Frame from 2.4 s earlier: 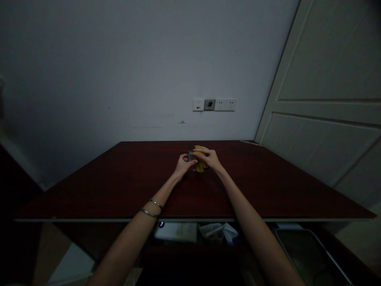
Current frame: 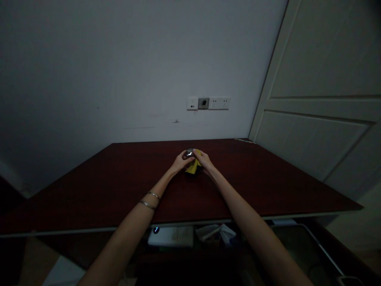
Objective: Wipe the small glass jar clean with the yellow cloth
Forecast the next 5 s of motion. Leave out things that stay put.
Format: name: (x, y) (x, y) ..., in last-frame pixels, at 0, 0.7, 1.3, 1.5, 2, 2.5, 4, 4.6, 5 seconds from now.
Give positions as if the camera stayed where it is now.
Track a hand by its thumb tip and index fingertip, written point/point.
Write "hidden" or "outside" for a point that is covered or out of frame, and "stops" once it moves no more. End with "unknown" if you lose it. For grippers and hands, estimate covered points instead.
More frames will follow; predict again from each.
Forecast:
yellow cloth: (194, 164) (195, 157) (193, 155) (195, 158) (192, 155) (191, 155) (195, 159) (194, 160) (193, 155)
right hand: (194, 150)/(191, 150) (192, 147)/(192, 144) (190, 152)/(190, 144) (193, 149)/(192, 145) (188, 154)/(188, 146) (186, 157)/(185, 150) (191, 151)/(189, 147) stops

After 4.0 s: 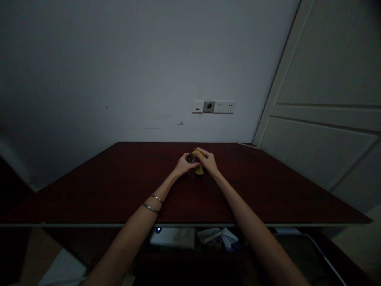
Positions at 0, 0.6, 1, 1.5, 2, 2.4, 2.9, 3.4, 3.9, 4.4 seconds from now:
left hand: (199, 164)/(192, 155) (199, 162)/(193, 156) (195, 158)/(194, 154) (195, 158)/(194, 154) (194, 157)/(194, 157) (193, 155)/(194, 159) (193, 162)/(194, 157) (198, 168)/(193, 151) stops
right hand: (196, 153)/(194, 149) (196, 153)/(193, 149) (197, 154)/(193, 150) (196, 155)/(193, 151) (198, 155)/(195, 146) (193, 163)/(195, 145) (196, 156)/(198, 146) (195, 155)/(196, 150) (200, 150)/(196, 148) (198, 152)/(195, 148)

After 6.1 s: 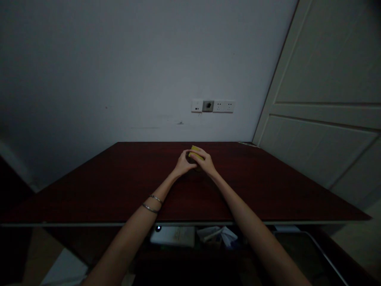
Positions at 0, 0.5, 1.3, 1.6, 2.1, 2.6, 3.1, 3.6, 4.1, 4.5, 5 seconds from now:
yellow cloth: (196, 153) (197, 155) (199, 162) (198, 158) (199, 158) (197, 159) (195, 154) (194, 154) (195, 154) (200, 163) (195, 154)

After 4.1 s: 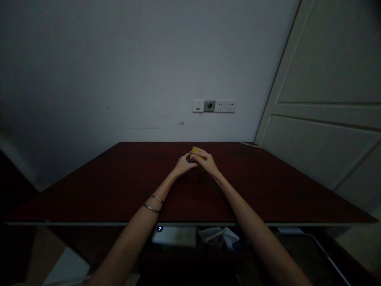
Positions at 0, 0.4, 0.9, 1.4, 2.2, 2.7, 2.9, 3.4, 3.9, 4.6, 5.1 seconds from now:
yellow cloth: (196, 154) (202, 163) (197, 154) (198, 157) (199, 158) (197, 159) (197, 158) (199, 157) (200, 159) (199, 158) (196, 153)
left hand: (198, 165)/(195, 156) (201, 169)/(198, 156) (197, 164)/(195, 157) (199, 165)/(197, 158) (199, 163)/(194, 155) (193, 156)/(193, 157) (191, 153)/(192, 160) (187, 150)/(194, 161) (197, 165)/(195, 153) stops
right hand: (194, 156)/(192, 152) (197, 153)/(195, 150) (193, 158)/(190, 153) (195, 157)/(193, 153) (197, 154)/(195, 150) (198, 160)/(194, 147) (193, 166)/(194, 146) (193, 162)/(197, 145) (196, 155)/(198, 147) (197, 153)/(194, 149) (194, 157)/(191, 152)

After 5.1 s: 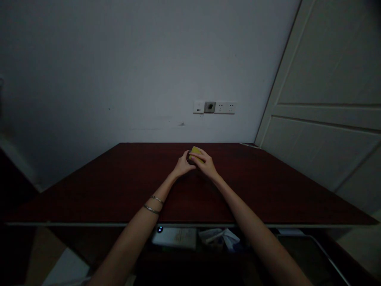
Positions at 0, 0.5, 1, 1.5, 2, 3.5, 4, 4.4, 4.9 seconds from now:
small glass jar: (190, 159) (194, 161) (193, 160) (195, 157) (194, 157) (193, 157) (194, 160) stops
yellow cloth: (196, 154) (199, 157) (199, 158) (202, 160) (201, 159) (201, 161) (201, 163) (203, 166) (201, 159)
left hand: (197, 167)/(192, 151) (199, 168)/(197, 156) (199, 166)/(196, 155) (201, 165)/(198, 156) (200, 164)/(197, 154) (196, 167)/(192, 151) (199, 171)/(196, 152) stops
right hand: (194, 158)/(191, 153) (196, 155)/(194, 151) (196, 154)/(193, 150) (201, 151)/(198, 146) (199, 152)/(197, 147) (196, 156)/(198, 149) (201, 151)/(196, 150) (200, 152)/(197, 151) (197, 154)/(195, 151)

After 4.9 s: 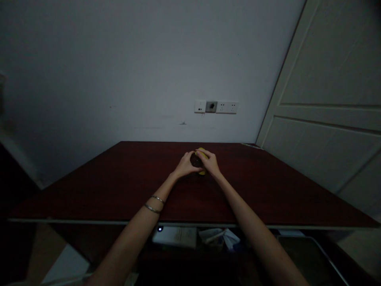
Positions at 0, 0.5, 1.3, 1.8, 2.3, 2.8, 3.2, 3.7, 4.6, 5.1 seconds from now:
small glass jar: (196, 160) (195, 160) (196, 158) (191, 162) (187, 160) (184, 157) (191, 161) (189, 161) stops
yellow cloth: (202, 158) (201, 157) (201, 156) (193, 152) (186, 159) (190, 155) (196, 151) (186, 161) (190, 156) (191, 153)
left hand: (201, 170)/(197, 152) (201, 168)/(196, 152) (196, 157)/(199, 157) (187, 151)/(199, 156) (183, 149)/(189, 154) (180, 149)/(189, 155) (187, 151)/(195, 165) (185, 153)/(195, 156) (184, 151)/(193, 160) (185, 151)/(193, 161)
right hand: (199, 153)/(196, 151) (200, 153)/(196, 150) (202, 151)/(198, 147) (193, 159)/(189, 151) (185, 168)/(180, 161) (191, 163)/(187, 154) (197, 155)/(193, 148) (186, 167)/(184, 151) (191, 163)/(190, 151) (192, 158)/(191, 148)

